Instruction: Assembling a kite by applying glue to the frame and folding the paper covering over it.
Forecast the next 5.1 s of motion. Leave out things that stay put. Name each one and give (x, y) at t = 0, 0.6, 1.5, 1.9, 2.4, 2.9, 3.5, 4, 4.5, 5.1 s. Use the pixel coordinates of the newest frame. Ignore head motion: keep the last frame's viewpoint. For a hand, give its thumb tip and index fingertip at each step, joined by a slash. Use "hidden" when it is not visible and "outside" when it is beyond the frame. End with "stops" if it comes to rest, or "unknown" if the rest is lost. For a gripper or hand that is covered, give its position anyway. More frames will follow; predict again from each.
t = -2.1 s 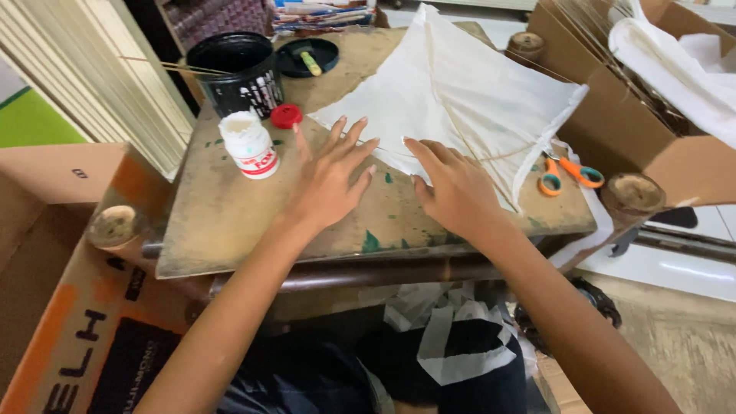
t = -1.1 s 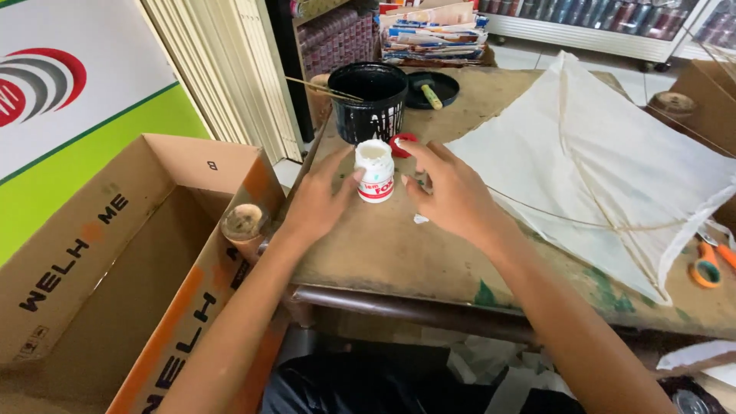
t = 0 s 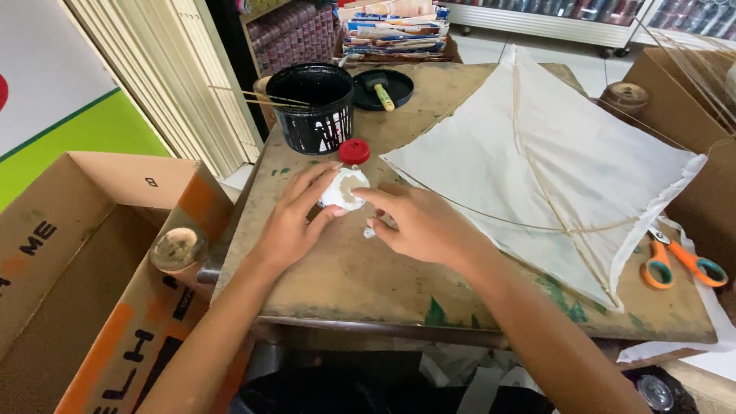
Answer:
white glue jar with red label: (345, 190) (336, 186) (341, 192) (336, 188) (313, 183) stops
left hand: (343, 208)/(340, 169) (337, 201)/(327, 164) (339, 206)/(335, 170) (335, 201)/(329, 165) (272, 181)/(256, 147) (383, 218)/(394, 197) (369, 247)/(377, 211) (361, 240)/(370, 206) (353, 230)/(365, 197) (393, 231)/(409, 207)
right hand: (376, 221)/(351, 193) (373, 210)/(352, 194) (379, 213)/(353, 199) (378, 212)/(350, 196) (435, 205)/(412, 164) (473, 227)/(434, 177) (417, 271)/(399, 217) (399, 255)/(392, 218) (393, 250)/(384, 217) (478, 246)/(457, 196)

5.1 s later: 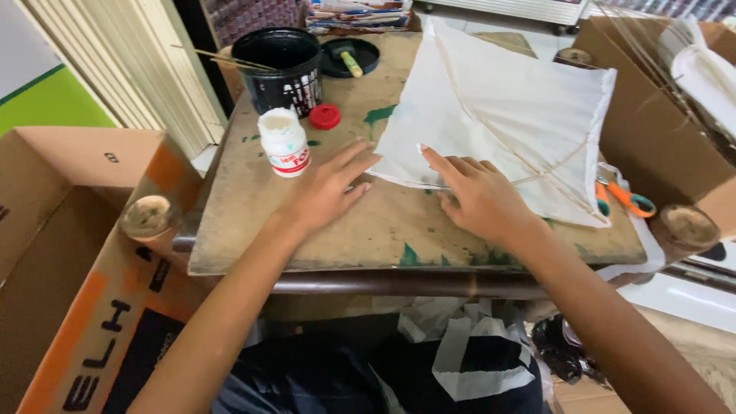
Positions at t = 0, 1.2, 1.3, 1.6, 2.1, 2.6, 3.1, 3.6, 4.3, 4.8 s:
white paper kite with bamboo frame: (497, 121) (508, 122) (509, 122) (505, 120) (505, 119) (499, 122) (499, 120) (504, 119) (504, 117) (509, 110)
left hand: (366, 187)/(379, 161) (386, 168)/(402, 158) (385, 167)/(402, 156) (383, 167)/(400, 152) (390, 173)/(401, 153) (424, 178)/(439, 157) (466, 194)/(475, 187) (470, 190)/(471, 192) (440, 174)/(437, 179) (484, 200)/(496, 182)
right hand: (445, 196)/(424, 148) (440, 186)/(428, 144) (441, 184)/(428, 142) (442, 181)/(430, 140) (463, 192)/(454, 144) (539, 219)/(524, 163) (550, 206)/(540, 168) (559, 201)/(549, 160) (560, 224)/(552, 175) (566, 232)/(559, 183)

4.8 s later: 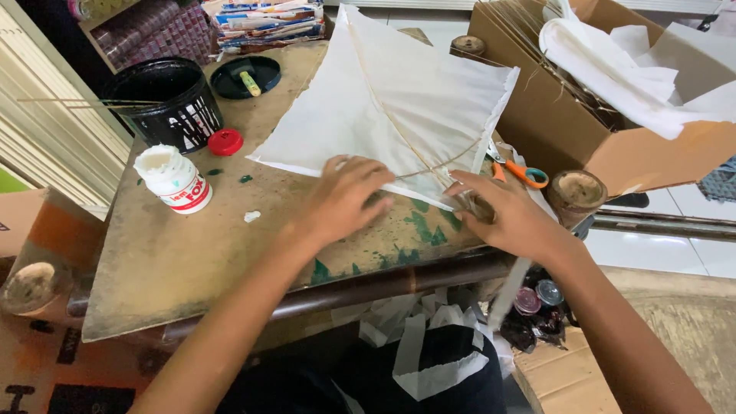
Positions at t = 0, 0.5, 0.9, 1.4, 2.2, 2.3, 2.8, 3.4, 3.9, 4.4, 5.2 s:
white paper kite with bamboo frame: (391, 109) (396, 112) (398, 114) (401, 111) (398, 112) (397, 110) (397, 111) (391, 114) (389, 114) (377, 115) (379, 111)
left hand: (387, 200)/(396, 181) (411, 190)/(413, 186) (421, 201)/(430, 184) (434, 197)/(443, 184) (439, 195)/(444, 185) (437, 195)/(442, 182) (424, 191)/(441, 172) (416, 189)/(431, 172) (413, 186)/(425, 168) (336, 178)/(347, 158) (335, 180)/(335, 153)
right hand: (465, 218)/(446, 173) (453, 218)/(440, 171) (461, 207)/(446, 164) (463, 220)/(453, 171) (463, 208)/(454, 170) (466, 208)/(457, 167) (460, 212)/(461, 159) (469, 195)/(461, 155) (448, 201)/(447, 153) (409, 180)/(406, 140) (387, 185)/(377, 139)

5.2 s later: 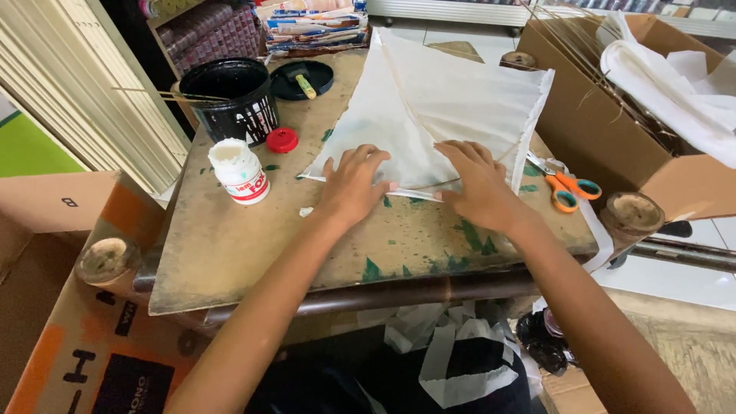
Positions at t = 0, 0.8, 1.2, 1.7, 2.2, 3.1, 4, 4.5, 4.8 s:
left hand: (387, 184)/(388, 158) (353, 184)/(360, 158) (351, 185)/(355, 164) (352, 183)/(360, 165) (332, 191)/(342, 169) (334, 186)/(334, 187) (334, 177)/(336, 162) (337, 178)/(339, 155) (340, 181)/(338, 154)
right hand: (439, 192)/(432, 147) (409, 180)/(402, 145) (390, 186)/(402, 140) (416, 187)/(411, 145) (356, 185)/(352, 149) (355, 179)/(361, 145) (357, 184)/(360, 145) (360, 181)/(364, 141) (357, 185)/(366, 139)

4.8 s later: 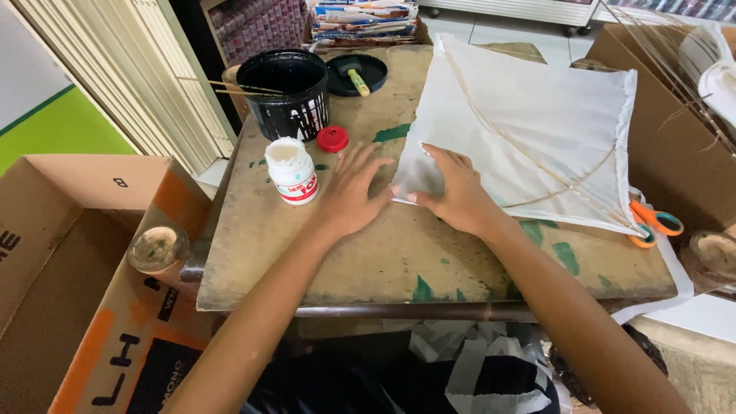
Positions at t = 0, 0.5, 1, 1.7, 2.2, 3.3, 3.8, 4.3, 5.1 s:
white paper kite with bamboo frame: (523, 135) (522, 133) (525, 131) (527, 135) (521, 136) (508, 137) (511, 136) (481, 129) (480, 125)
left hand: (394, 191)/(392, 161) (393, 193)/(392, 157) (399, 193)/(392, 152) (399, 190)/(393, 152) (397, 193)/(395, 157) (385, 180)/(391, 156) (370, 178)/(381, 151) (366, 177)/(376, 149) (377, 178)/(388, 153)
right hand: (411, 196)/(423, 148) (410, 196)/(423, 146) (415, 191)/(428, 143) (430, 189)/(421, 156) (436, 179)/(430, 146) (442, 217)/(436, 154) (398, 217)/(408, 162) (424, 232)/(404, 170) (444, 209)/(435, 150)

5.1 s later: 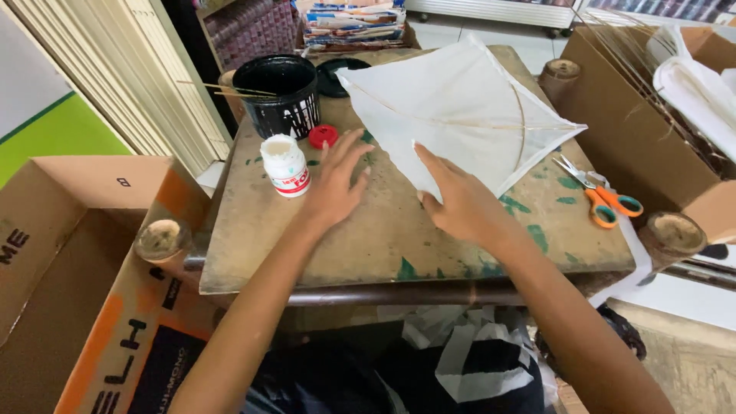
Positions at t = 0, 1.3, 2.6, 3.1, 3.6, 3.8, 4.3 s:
white glue jar with red label: (285, 166) (283, 165) (333, 145) (330, 145) (331, 145) (330, 146) (312, 142)
left hand: (365, 171)/(374, 149) (271, 165)/(271, 138) (325, 155)/(326, 125) (322, 153)/(322, 126) (321, 153)/(320, 126) (319, 153)/(320, 126) (302, 139)/(294, 110)
right hand: (424, 196)/(415, 143) (299, 174)/(281, 147) (360, 171)/(341, 144) (361, 166)/(339, 138) (361, 158)/(336, 136) (359, 159)/(338, 139) (365, 144)/(344, 115)

